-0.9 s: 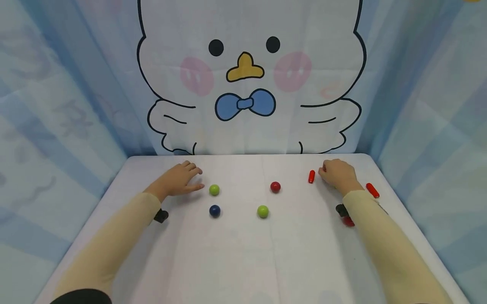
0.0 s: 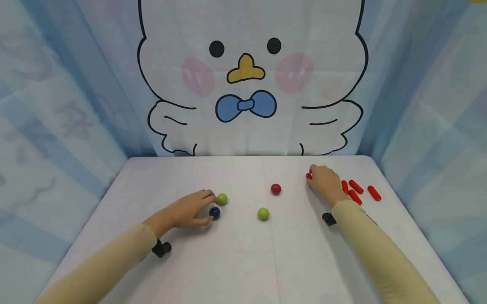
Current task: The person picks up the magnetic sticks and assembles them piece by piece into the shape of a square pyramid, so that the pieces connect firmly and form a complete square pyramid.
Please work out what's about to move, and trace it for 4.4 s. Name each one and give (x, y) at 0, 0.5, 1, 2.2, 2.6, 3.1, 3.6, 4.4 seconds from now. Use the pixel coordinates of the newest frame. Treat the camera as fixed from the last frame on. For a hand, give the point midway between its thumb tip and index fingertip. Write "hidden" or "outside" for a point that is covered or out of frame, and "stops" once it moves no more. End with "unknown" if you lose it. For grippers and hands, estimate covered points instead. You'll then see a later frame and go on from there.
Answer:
dark blue magnetic ball: (215, 213) (217, 217) (221, 222) (238, 231) (242, 235) (246, 238) (249, 238) (250, 239)
red magnetic stick: (310, 177) (308, 181) (307, 187) (293, 219) (286, 231) (274, 236) (266, 238) (266, 238)
left hand: (218, 209) (219, 218) (224, 222) (240, 231) (244, 235) (248, 237) (252, 238) (253, 238)
right hand: (312, 177) (308, 185) (308, 190) (292, 221) (285, 233) (274, 238) (267, 239) (265, 239)

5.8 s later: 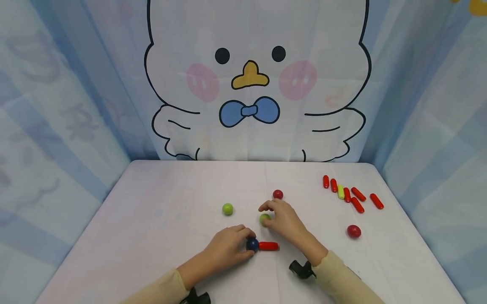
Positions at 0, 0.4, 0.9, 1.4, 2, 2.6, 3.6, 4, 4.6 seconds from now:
dark blue magnetic ball: (252, 244) (252, 244) (252, 244) (252, 244) (252, 245) (251, 245) (251, 236) (251, 232) (251, 231)
green magnetic ball: (265, 220) (266, 219) (272, 221) (281, 230) (284, 244) stops
left hand: (256, 244) (256, 243) (256, 244) (256, 244) (256, 245) (256, 244) (270, 250) (271, 244) (271, 244)
right hand: (263, 216) (263, 220) (269, 223) (276, 232) (280, 246) (280, 248) (294, 228) (329, 206) (353, 199)

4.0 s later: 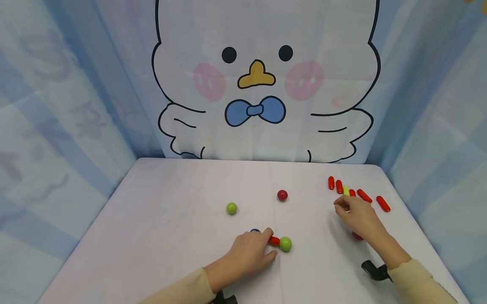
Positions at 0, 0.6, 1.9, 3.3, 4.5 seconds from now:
dark blue magnetic ball: (255, 232) (255, 230) (261, 224) (260, 221) (259, 220)
green magnetic ball: (285, 244) (285, 244) (265, 255) (260, 251) (260, 250)
red magnetic stick: (272, 240) (273, 240) (263, 240) (260, 237) (259, 236)
red magnetic stick: hidden hidden (365, 206) (348, 212) (315, 228)
left hand: (275, 244) (275, 245) (268, 249) (264, 244) (263, 242)
right hand: (334, 208) (359, 200) (368, 207) (349, 212) (315, 229)

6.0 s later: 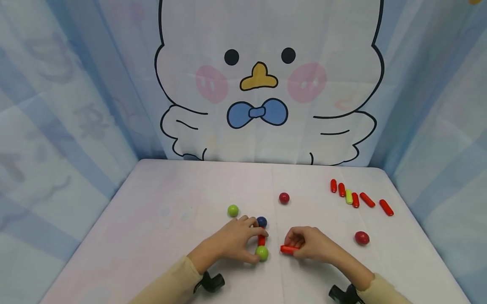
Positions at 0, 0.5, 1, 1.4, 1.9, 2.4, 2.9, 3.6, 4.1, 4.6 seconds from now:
red magnetic stick: (290, 250) (280, 252) stops
dark red magnetic ball: (361, 238) (361, 238) (361, 238) (361, 238) (361, 238) (361, 238) (361, 238) (360, 237) (357, 240) (351, 242)
right hand: (290, 249) (281, 252) (278, 253) (278, 252) (290, 245) (318, 235) (345, 231) (353, 233) (350, 240) (344, 243)

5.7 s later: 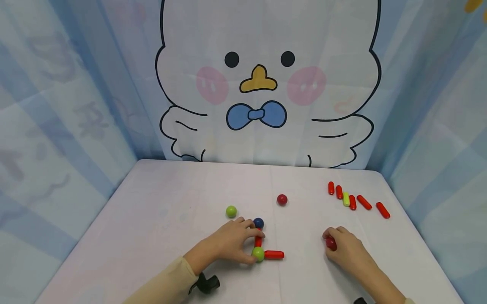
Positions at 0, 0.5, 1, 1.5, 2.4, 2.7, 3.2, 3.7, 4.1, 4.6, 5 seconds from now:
dark blue magnetic ball: (258, 223) (258, 224) (258, 224) (258, 224) (258, 224) (258, 223) (258, 222) (271, 216) (280, 218) stops
green magnetic ball: (258, 254) (258, 254) (258, 254) (258, 254) (257, 254) (257, 253) (257, 253) (255, 237) (257, 227) stops
red magnetic stick: (258, 240) (258, 240) (258, 241) (258, 241) (257, 241) (258, 240) (258, 239) (264, 224) (269, 221) stops
red magnetic stick: (274, 255) (274, 255) (274, 255) (274, 254) (274, 255) (273, 254) (273, 253) (266, 248) (258, 239) stops
dark red magnetic ball: (332, 243) (317, 243) (312, 245) (304, 247) (290, 256) (289, 255) (289, 254) (278, 259) (263, 255) (258, 255) (258, 253)
left hand: (263, 247) (262, 247) (262, 248) (262, 248) (262, 247) (262, 247) (262, 246) (257, 233) (259, 227) (264, 233) (262, 236)
right hand: (325, 244) (312, 243) (307, 245) (299, 250) (283, 258) (282, 258) (281, 256) (273, 258) (264, 256) (281, 249) (325, 233)

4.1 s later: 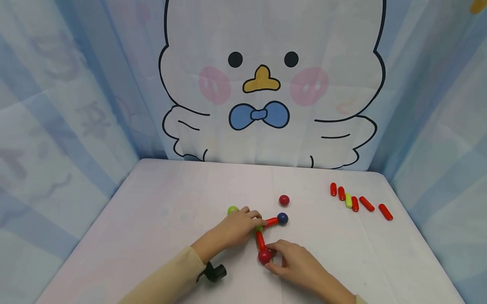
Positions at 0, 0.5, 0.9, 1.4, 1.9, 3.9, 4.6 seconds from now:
dark red magnetic ball: (265, 256) (260, 255) (261, 254) (257, 252) stops
red magnetic stick: (386, 212) (386, 212) (386, 212) (386, 212) (385, 210) (356, 226) (336, 229)
left hand: (261, 228) (266, 234) (264, 237) stops
right hand: (266, 257) (283, 250) (327, 234) (375, 215) (387, 210) (353, 225) (332, 227)

